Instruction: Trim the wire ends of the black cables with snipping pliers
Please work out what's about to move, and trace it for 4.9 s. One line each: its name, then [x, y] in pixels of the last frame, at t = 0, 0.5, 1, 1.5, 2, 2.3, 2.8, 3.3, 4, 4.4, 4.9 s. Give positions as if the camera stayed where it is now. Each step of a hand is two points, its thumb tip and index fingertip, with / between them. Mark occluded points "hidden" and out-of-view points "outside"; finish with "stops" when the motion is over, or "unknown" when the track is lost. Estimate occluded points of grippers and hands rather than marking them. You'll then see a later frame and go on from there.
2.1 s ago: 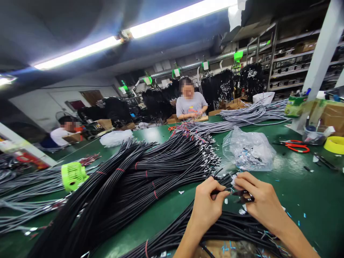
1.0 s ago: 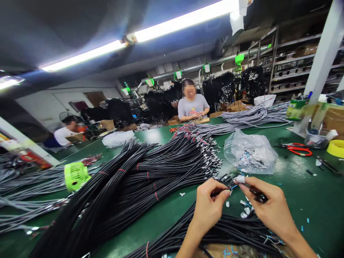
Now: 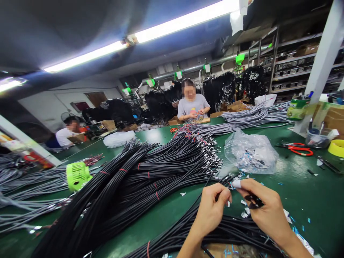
black snipping pliers: [255, 200] [255, 202] [253, 194] [252, 194] [256, 190] [258, 190] [259, 194] [255, 194] [252, 195] stops
black cable with exposed wire ends: [221, 192] [223, 192] [224, 192] [223, 193] [222, 195] [224, 198] [223, 196] [219, 194] [220, 194] [222, 199] [225, 203]
left hand: [230, 189]/[231, 206] [231, 188]/[232, 206] [232, 191]/[226, 212] [232, 189]/[234, 205] [233, 198]/[236, 198] [238, 202]/[239, 201] [238, 199]/[237, 192] [233, 196]/[231, 198] [225, 192]/[229, 194] [230, 198]/[234, 201] [234, 203]/[238, 205]
right hand: [244, 192]/[234, 189] [242, 191]/[236, 193] [238, 187]/[233, 185] [236, 189]/[230, 184] [236, 186]/[232, 182] [236, 192]/[235, 186] [239, 188]/[236, 183] [236, 188]/[233, 185] [234, 191]/[236, 192] [235, 190]/[239, 200] [239, 194]/[241, 203]

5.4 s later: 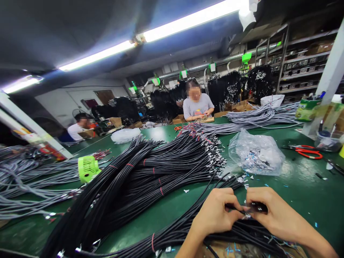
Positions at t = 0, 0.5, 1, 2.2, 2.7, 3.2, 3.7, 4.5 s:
black snipping pliers: [258, 207] [255, 194] [260, 196] [258, 200] [257, 202] [257, 203] [261, 200] [259, 212]
black cable with exposed wire ends: [231, 207] [231, 202] [225, 191] [226, 192] [227, 190] [226, 191] [228, 192] [226, 189]
left hand: [244, 216]/[243, 220] [251, 211]/[245, 212] [238, 190]/[238, 197] [237, 187]/[237, 203] [238, 187]/[238, 195] [236, 186]/[234, 200] [238, 188]/[237, 203] [234, 184]/[235, 193]
right hand: [251, 209]/[253, 218] [239, 198]/[249, 209] [241, 193]/[239, 188] [244, 193]/[239, 187] [244, 193]/[240, 187] [243, 194]/[238, 189] [244, 190]/[240, 183] [244, 200]/[244, 194]

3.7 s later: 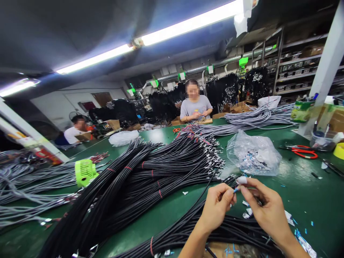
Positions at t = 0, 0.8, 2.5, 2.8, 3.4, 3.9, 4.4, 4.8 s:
black snipping pliers: [258, 199] [256, 212] hidden hidden hidden [259, 186] stops
black cable with exposed wire ends: [226, 193] [223, 190] [232, 199] [235, 202] [234, 201] [225, 194] stops
left hand: [235, 189]/[234, 204] [231, 184]/[233, 194] [241, 198]/[247, 195] [243, 199]/[248, 197] [242, 201]/[249, 198] [234, 190]/[239, 190] [234, 189]/[240, 200] [234, 191]/[239, 193]
right hand: [241, 190]/[238, 183] [241, 200]/[241, 194] unknown

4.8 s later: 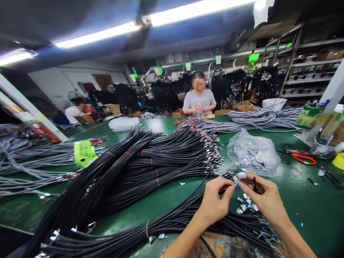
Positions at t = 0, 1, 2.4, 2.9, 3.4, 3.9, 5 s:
black snipping pliers: [257, 187] [254, 186] [249, 190] [250, 192] [250, 192] [250, 192] [253, 194]
black cable with exposed wire ends: [225, 188] [225, 188] [219, 182] [219, 184] [218, 184] [218, 184] [222, 182]
left hand: [234, 188]/[237, 190] [234, 191]/[236, 187] [225, 181]/[228, 183] [222, 181]/[227, 184] [223, 182]/[227, 185] [223, 182]/[227, 185] [225, 179]/[218, 196]
right hand: [239, 184]/[238, 178] [240, 181]/[239, 189] [235, 184]/[229, 178] [234, 184]/[229, 179] [235, 184]/[230, 179] [234, 183]/[230, 179] [238, 185]/[234, 183]

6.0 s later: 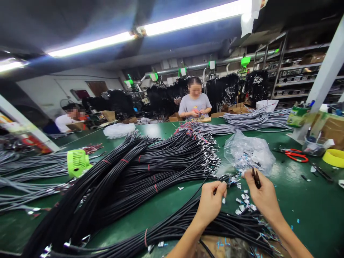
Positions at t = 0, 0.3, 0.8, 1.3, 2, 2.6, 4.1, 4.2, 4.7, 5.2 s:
black snipping pliers: [256, 179] [245, 185] [244, 180] [253, 179] [249, 179] [247, 188] [246, 202] [248, 206] [264, 179] [254, 194]
black cable with exposed wire ends: [219, 189] [220, 189] [218, 189] [220, 191] [223, 191] [224, 189] [226, 186] [224, 190] [222, 189] [224, 186]
left hand: [226, 183]/[224, 201] [228, 183]/[224, 202] [229, 187]/[231, 194] [230, 184]/[224, 203] [232, 187]/[224, 204] [229, 187]/[222, 205] [227, 184]/[217, 202] [227, 185]/[217, 202] [226, 183]/[219, 201] [231, 186]/[231, 204]
right hand: [240, 176]/[241, 182] [231, 182]/[235, 189] [232, 182]/[233, 188] [243, 175]/[247, 181] [235, 181]/[243, 192] [231, 189]/[238, 201] [240, 201]/[236, 198] [236, 206]/[238, 210] [249, 174]/[250, 176] [236, 189]/[238, 195]

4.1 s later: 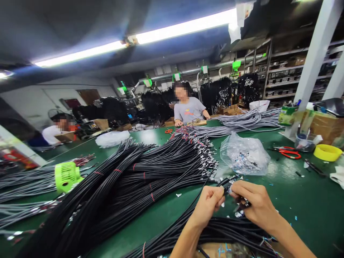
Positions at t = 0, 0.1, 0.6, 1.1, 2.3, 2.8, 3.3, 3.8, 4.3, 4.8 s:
black snipping pliers: [243, 203] [245, 207] [259, 178] [251, 194] [252, 191] [248, 195] [250, 202] [251, 197] [249, 200] [251, 191]
left hand: [223, 187]/[215, 206] [223, 187]/[215, 206] [223, 185]/[217, 205] [228, 188]/[229, 207] [228, 188]/[228, 204] [227, 187]/[229, 197] [228, 188]/[230, 195] [232, 193]/[232, 203] [231, 193]/[224, 200] [230, 199]/[222, 201]
right hand: [237, 203]/[233, 200] [233, 208]/[236, 212] [244, 174]/[246, 177] [233, 190]/[235, 196] [235, 189]/[231, 182] [232, 190]/[230, 181] [233, 192]/[231, 184] [235, 189]/[231, 184] [232, 195]/[229, 185] [234, 187]/[234, 192]

